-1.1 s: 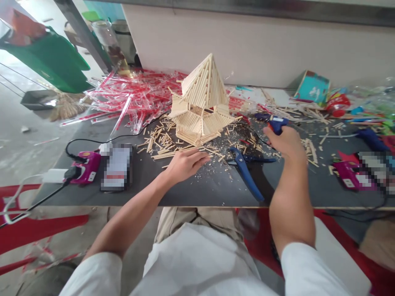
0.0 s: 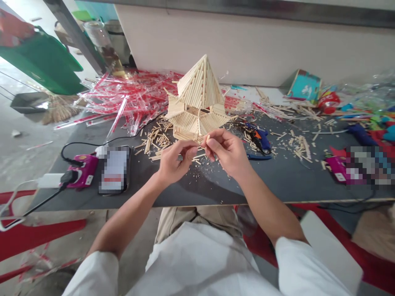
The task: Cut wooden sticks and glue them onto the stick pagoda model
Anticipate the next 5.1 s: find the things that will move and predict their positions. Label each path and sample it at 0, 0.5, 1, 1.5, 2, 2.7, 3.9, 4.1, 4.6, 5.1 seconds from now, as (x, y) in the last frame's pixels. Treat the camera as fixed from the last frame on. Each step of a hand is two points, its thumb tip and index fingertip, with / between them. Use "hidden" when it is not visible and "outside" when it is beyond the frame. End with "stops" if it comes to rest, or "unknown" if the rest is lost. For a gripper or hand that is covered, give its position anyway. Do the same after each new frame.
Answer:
short wooden stick: (203, 143) (201, 123) (212, 105) (204, 110) stops
left hand: (195, 149)/(197, 145) (200, 123)/(201, 122) (194, 95)/(196, 90) (194, 100)/(195, 100) (192, 101)/(195, 101) (193, 101)/(196, 102) (202, 105)/(198, 101) (199, 105)/(196, 102) stops
right hand: (206, 141)/(206, 139) (202, 130)/(203, 125) (217, 112)/(212, 106) (211, 119)/(204, 110) (206, 121)/(200, 112) (205, 119)/(200, 111) (205, 117)/(205, 106) (205, 117)/(204, 109) stops

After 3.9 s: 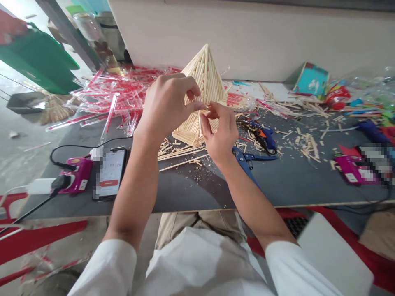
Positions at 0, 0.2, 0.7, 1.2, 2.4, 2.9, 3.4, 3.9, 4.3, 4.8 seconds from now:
wooden stick pagoda model: (202, 92) (202, 92) (202, 92) (202, 92) (202, 92) (202, 92) (204, 100) (210, 102) stops
left hand: (203, 104)/(199, 99) (200, 103)/(196, 100) (201, 104)/(198, 100) (199, 104)/(198, 100) (195, 104)/(196, 99) (181, 132)/(181, 137) (193, 131)/(190, 135) (181, 129)/(179, 136) (175, 101)/(170, 95) (180, 99)/(179, 96)
right hand: (207, 117)/(206, 104) (207, 117)/(205, 107) (206, 116)/(201, 109) (208, 115)/(203, 109) (216, 112)/(212, 103) (255, 108)/(255, 108) (233, 114)/(230, 120) (228, 130)/(229, 128) (227, 132)/(229, 129) (226, 133)/(230, 129)

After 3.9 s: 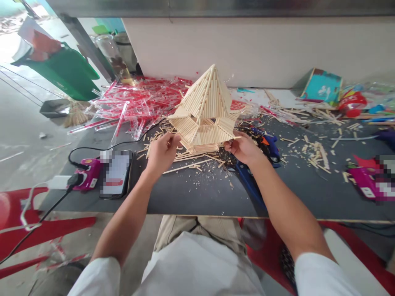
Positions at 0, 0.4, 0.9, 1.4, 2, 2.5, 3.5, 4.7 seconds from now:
wooden stick pagoda model: (206, 112) (205, 111) (205, 110) (205, 110) (205, 111) (208, 114) (214, 109) (209, 111)
left hand: (180, 135)/(179, 142) (175, 111)/(170, 104) (180, 108)/(178, 106) (178, 107)/(182, 105) (179, 112)/(180, 110) (187, 123)/(190, 115) (189, 112)/(185, 101) (178, 110)/(180, 106)
right hand: (227, 136)/(228, 135) (226, 139)/(228, 135) (225, 140)/(230, 135) (225, 139)/(229, 136) (225, 138)/(228, 136) (220, 144)/(225, 143) (219, 143)/(227, 148) (215, 145)/(223, 152)

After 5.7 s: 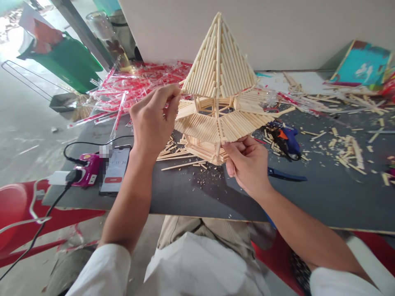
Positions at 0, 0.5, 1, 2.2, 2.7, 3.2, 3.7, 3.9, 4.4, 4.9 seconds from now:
wooden stick pagoda model: (218, 94) (218, 94) (218, 94) (215, 99) (215, 103) (220, 98) stops
blue-handled cutters: (276, 176) (276, 176) (276, 176) (276, 176) (276, 176) (276, 176) (276, 176) (276, 176) (271, 197) (285, 226)
short wooden stick: (182, 83) (182, 83) (182, 83) (175, 92) (181, 85) (187, 79) (192, 72) stops
left hand: (177, 99)/(183, 94) (179, 98)/(184, 92) (179, 99)/(185, 93) (170, 118)/(166, 105) (180, 129)/(177, 116) (189, 128)/(183, 112) (187, 140)/(183, 141) (196, 165)/(201, 166) (195, 172)/(201, 172) (213, 168)/(213, 163)
right hand: (223, 141)/(231, 146) (223, 141)/(231, 147) (223, 142)/(231, 147) (219, 143)/(230, 148) (221, 148)/(219, 147) (280, 130)/(298, 135) (281, 135)/(299, 140) (272, 167)/(283, 154) (266, 193)/(279, 176) (259, 196)/(252, 198)

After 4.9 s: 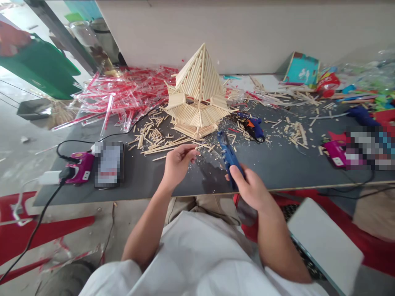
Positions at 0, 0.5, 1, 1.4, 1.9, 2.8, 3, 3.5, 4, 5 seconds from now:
blue-handled cutters: (230, 159) (209, 162) (206, 161) (206, 160) (206, 159) (205, 159) (206, 159) (205, 158) (225, 158) (224, 165)
left hand: (196, 150)/(197, 147) (199, 146)/(198, 154) (197, 146)/(195, 153) (198, 145)/(197, 153) (198, 144)/(196, 156) (199, 144)/(197, 155) (199, 144)/(198, 155) (197, 144)/(197, 155) (194, 145)/(197, 155) (194, 148)/(195, 151)
right hand: (231, 166)/(229, 172) (212, 175)/(207, 170) (208, 173)/(206, 168) (209, 171)/(208, 175) (210, 170)/(209, 176) (209, 169)/(209, 176) (210, 168)/(210, 177) (209, 169)/(210, 176) (223, 168)/(233, 167) (198, 143)/(197, 143)

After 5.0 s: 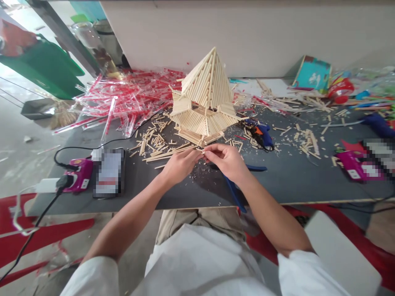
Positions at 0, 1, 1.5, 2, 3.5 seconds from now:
blue hot glue gun: (262, 133) (259, 130) (272, 110) (287, 84) (280, 102)
short wooden stick: (201, 150) (193, 146) (194, 145) (192, 145) hidden
left hand: (199, 157)/(200, 160) (190, 150)/(194, 147) (193, 149)/(196, 150) (191, 147)/(195, 148) (281, 96)/(264, 109)
right hand: (205, 153)/(203, 152) (255, 138)/(254, 146) unknown

